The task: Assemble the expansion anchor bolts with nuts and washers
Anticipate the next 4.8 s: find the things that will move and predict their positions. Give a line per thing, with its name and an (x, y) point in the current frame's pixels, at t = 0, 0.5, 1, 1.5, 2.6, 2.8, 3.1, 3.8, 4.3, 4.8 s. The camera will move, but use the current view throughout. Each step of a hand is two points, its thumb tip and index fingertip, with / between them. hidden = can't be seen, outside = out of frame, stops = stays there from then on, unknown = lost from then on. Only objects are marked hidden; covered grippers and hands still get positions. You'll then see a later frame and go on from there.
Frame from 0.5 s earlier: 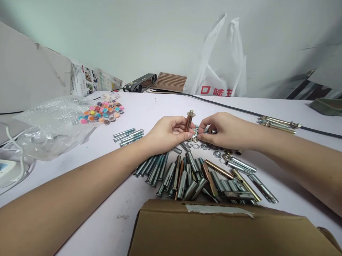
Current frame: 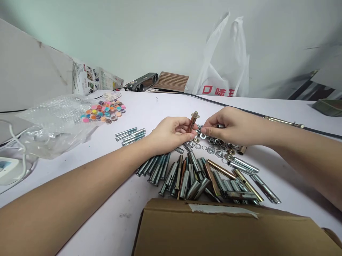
left hand: (198, 137)/(198, 132) (198, 138)/(198, 132) (198, 137)/(198, 132) (198, 137)/(198, 132) (196, 138)/(194, 142) (197, 138)/(198, 139) (197, 136)/(198, 136) (189, 130)/(192, 128) (186, 128)/(189, 125) (187, 127)/(190, 126)
right hand: (201, 133)/(210, 140) (200, 133)/(210, 140) (202, 138)/(214, 144) (202, 134)/(205, 139) (201, 119)/(201, 119) (202, 118)/(201, 118) (202, 111)/(203, 115) (203, 118)/(199, 112) (203, 122)/(200, 112) (201, 122)/(201, 114)

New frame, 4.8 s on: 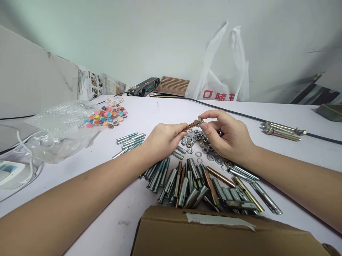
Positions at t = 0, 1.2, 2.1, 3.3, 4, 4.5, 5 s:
left hand: (187, 132)/(190, 131) (188, 134)/(189, 130) (185, 134)/(186, 129) (182, 133)/(185, 128) (182, 132)/(185, 127) (179, 131)/(185, 124) (179, 132)/(187, 126)
right hand: (201, 129)/(201, 120) (200, 130)/(203, 123) (203, 128)/(198, 118) (204, 129)/(203, 126) (202, 134)/(204, 135) (205, 127)/(207, 133) (202, 132)/(200, 116)

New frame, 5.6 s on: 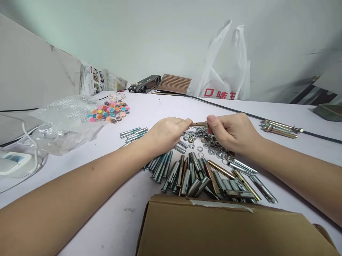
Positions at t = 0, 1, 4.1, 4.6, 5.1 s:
copper-colored sleeved anchor bolt: (198, 124) (198, 126) (282, 135) stops
flat metal washer: (206, 124) (206, 127) (286, 151) (286, 151) hidden
metal hex nut: (208, 124) hidden (282, 151) (282, 151) hidden
brass expansion sleeve: hidden hidden (245, 139) (213, 126) (213, 126)
left hand: (182, 129)/(190, 123) (182, 130)/(191, 124) (191, 130)/(179, 137) (188, 140)/(174, 145) (184, 156)/(173, 157)
right hand: (207, 122)/(213, 134) (203, 119)/(213, 137) (232, 138)/(247, 140) (230, 102)/(240, 108) (264, 153)/(276, 153)

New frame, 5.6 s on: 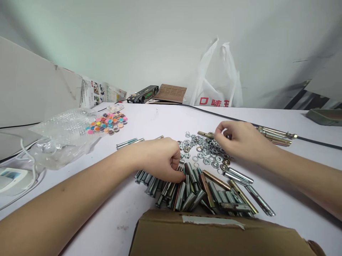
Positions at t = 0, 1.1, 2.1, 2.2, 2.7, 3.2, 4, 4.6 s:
brass expansion sleeve: (206, 135) (207, 137) (201, 134) (198, 135) (189, 137) (187, 142) stops
flat metal washer: hidden hidden hidden hidden hidden (199, 152) (193, 137) (191, 136)
left hand: (179, 175)/(169, 175) (186, 140)/(182, 140) (192, 149)/(187, 151) (193, 149)/(186, 152) (194, 151)/(190, 150) (193, 150)/(192, 147) (194, 149)/(189, 150) (195, 148)/(191, 149)
right hand: (219, 136)/(220, 140) (207, 138)/(208, 138) (200, 137)/(201, 131) (198, 137)/(199, 130) (201, 135)/(198, 134) (200, 151)/(200, 152) (194, 132)/(203, 146) (192, 135)/(195, 143)

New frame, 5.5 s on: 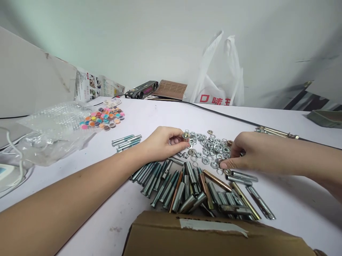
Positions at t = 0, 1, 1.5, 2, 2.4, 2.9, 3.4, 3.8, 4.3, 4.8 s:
brass expansion sleeve: (184, 137) (191, 142) hidden hidden hidden hidden hidden (191, 143) stops
brass threaded bolt: (186, 135) (194, 141) hidden hidden hidden hidden hidden (191, 141) stops
flat metal washer: (186, 136) (194, 140) stops
brass hex nut: (226, 171) (202, 141) (196, 139) stops
left hand: (190, 145)/(183, 147) (195, 150)/(189, 151) (195, 151)/(191, 152) (195, 151)/(192, 152) (194, 148)/(186, 152) (193, 149)/(190, 152) (193, 149)/(188, 153) (193, 150)/(192, 152) (194, 151)/(192, 152) (194, 150)/(190, 153)
right hand: (220, 165)/(246, 169) (206, 146)/(206, 141) (198, 144)/(196, 139) (197, 142)/(191, 137) (195, 143)/(193, 133) (196, 143)/(188, 139) (196, 146)/(193, 137) (210, 141)/(213, 156) (209, 147)/(211, 160) (203, 148)/(196, 137)

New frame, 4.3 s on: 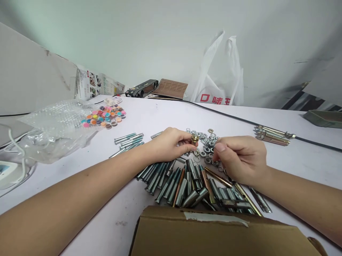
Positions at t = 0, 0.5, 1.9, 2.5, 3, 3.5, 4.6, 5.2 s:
brass expansion sleeve: (193, 142) (193, 141) (224, 128) hidden hidden (279, 147) stops
brass threaded bolt: (194, 140) (194, 140) (223, 130) hidden hidden (280, 147) stops
flat metal washer: (194, 139) (195, 139) (232, 119) hidden hidden hidden (267, 144) hidden
brass hex nut: (195, 137) (196, 136) hidden hidden hidden hidden (265, 144) hidden
shiny brass expansion sleeve: (217, 177) (217, 177) (217, 177) (217, 177) (217, 177) (215, 167) (211, 136) (222, 121)
copper-colored threaded bolt: (179, 187) (179, 187) (179, 187) (179, 187) (179, 187) (179, 187) (179, 187) (195, 127)
left hand: (196, 148)/(193, 150) (196, 148)/(191, 151) (193, 142)/(197, 131) (189, 134)/(185, 140) (181, 154)/(189, 155) (176, 151)/(183, 157) (193, 145)/(191, 139) (201, 135)/(195, 136)
right hand: (211, 145)/(212, 157) (205, 146)/(197, 135) (233, 118)/(239, 121) unknown

